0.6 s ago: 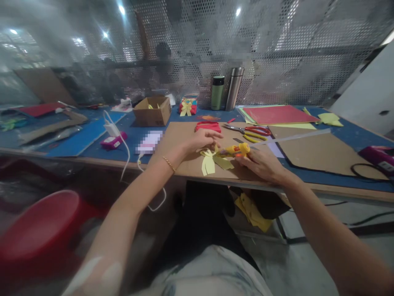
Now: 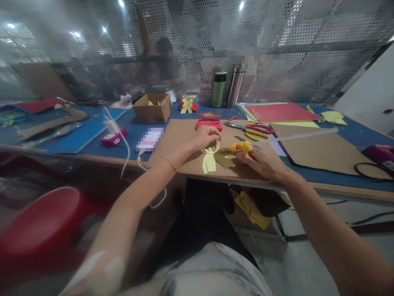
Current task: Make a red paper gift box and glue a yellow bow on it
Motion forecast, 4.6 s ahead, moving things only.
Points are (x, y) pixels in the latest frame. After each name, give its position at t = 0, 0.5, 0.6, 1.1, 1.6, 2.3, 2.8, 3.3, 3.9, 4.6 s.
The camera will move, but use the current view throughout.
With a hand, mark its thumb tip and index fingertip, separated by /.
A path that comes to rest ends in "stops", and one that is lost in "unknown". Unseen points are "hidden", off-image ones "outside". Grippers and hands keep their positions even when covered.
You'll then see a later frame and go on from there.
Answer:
left hand: (219, 138)/(222, 139) (212, 141)/(221, 140) (211, 141)/(219, 138) (211, 149)/(213, 152) (210, 148)/(215, 150) (209, 150)/(211, 154) (210, 151)/(212, 155) (209, 153)/(212, 155) (204, 150)/(210, 154) (204, 153)/(211, 156)
right hand: (236, 153)/(243, 163) (235, 154)/(240, 162) (235, 154)/(240, 162) (235, 154)/(239, 160) (236, 154)/(240, 160) (236, 154)/(239, 160) (237, 154)/(242, 161) (238, 153)/(243, 160) (237, 154)/(241, 160) (239, 149)/(251, 162)

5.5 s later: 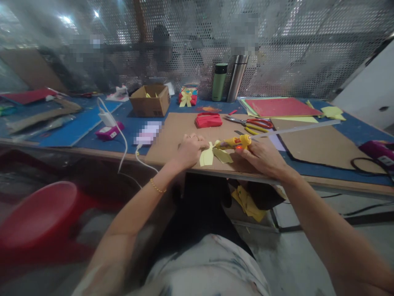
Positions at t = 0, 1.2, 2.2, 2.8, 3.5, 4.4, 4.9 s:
left hand: (200, 147)/(209, 152) (201, 167)/(204, 156) (199, 150)/(204, 152) (207, 146)/(208, 146) (206, 147)/(211, 148) stops

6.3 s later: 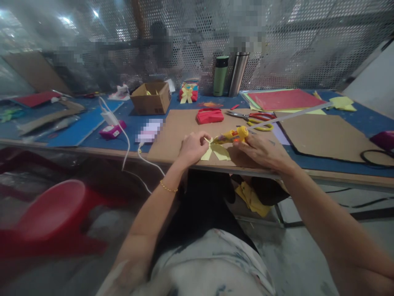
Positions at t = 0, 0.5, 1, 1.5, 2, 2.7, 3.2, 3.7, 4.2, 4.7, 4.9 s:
yellow paper bow: (212, 148) (212, 148) (210, 147) (210, 141) (210, 140) (210, 140) (212, 140) (211, 140) (216, 149) (210, 148) (211, 148)
left hand: (203, 143)/(211, 141) (203, 144)/(209, 142) (201, 139)/(205, 138) (230, 160)/(230, 151) (226, 157)/(229, 154) (228, 158)/(222, 153) (220, 148)/(221, 149) (217, 146)/(218, 149) (214, 138)/(216, 143) (204, 139)/(208, 143) (206, 141)/(210, 143)
right hand: (231, 140)/(245, 148) (233, 141)/(243, 150) (236, 144)/(232, 145) (240, 144)/(230, 145) (238, 145)/(230, 147) (238, 146)/(229, 142) (240, 145)/(229, 142) (238, 144)/(229, 143) (233, 139)/(236, 146) (234, 141)/(232, 145) (235, 142)/(233, 146)

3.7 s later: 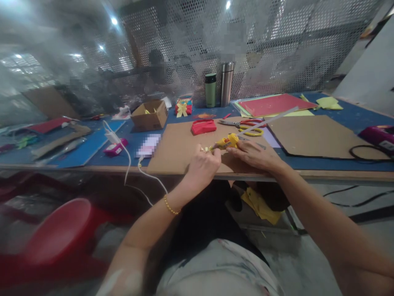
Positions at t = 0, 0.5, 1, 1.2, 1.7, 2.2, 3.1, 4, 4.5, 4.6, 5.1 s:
yellow paper bow: (206, 150) (212, 158) (207, 157) stops
left hand: (212, 155)/(214, 158) (209, 148)/(212, 152) (200, 149)/(205, 152) (202, 150)/(207, 152) (202, 151)/(208, 148) (201, 150)/(208, 147) (203, 150)/(210, 141) (201, 152)/(206, 155) stops
right hand: (233, 151)/(224, 151) (226, 147)/(231, 153) (228, 148)/(228, 152) (229, 149)/(229, 154) (230, 146)/(240, 157) (229, 149)/(233, 155) (228, 148)/(239, 154) (229, 148)/(240, 154) (228, 147)/(237, 154) (227, 147)/(237, 154) (227, 148)/(243, 154)

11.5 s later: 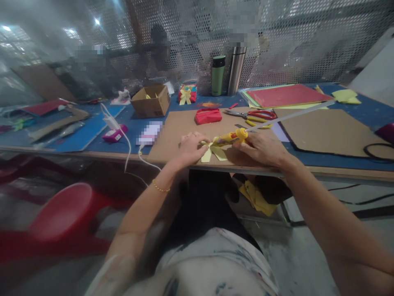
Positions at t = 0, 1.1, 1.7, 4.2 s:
yellow hot glue gun: (236, 136) (236, 136) (236, 137) (271, 119)
left hand: (206, 146)/(210, 145) (203, 144)/(210, 145) (204, 144)/(210, 145) (202, 140)/(202, 136)
right hand: (232, 142)/(239, 146) (233, 143)/(239, 147) (233, 143)/(237, 147) (266, 127)/(275, 138)

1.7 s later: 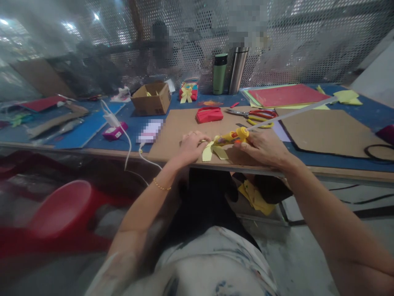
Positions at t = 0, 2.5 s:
yellow hot glue gun: (237, 136) (273, 119)
left hand: (205, 143)/(211, 144) (203, 139)/(203, 135)
right hand: (234, 142)/(238, 146) (268, 127)/(276, 137)

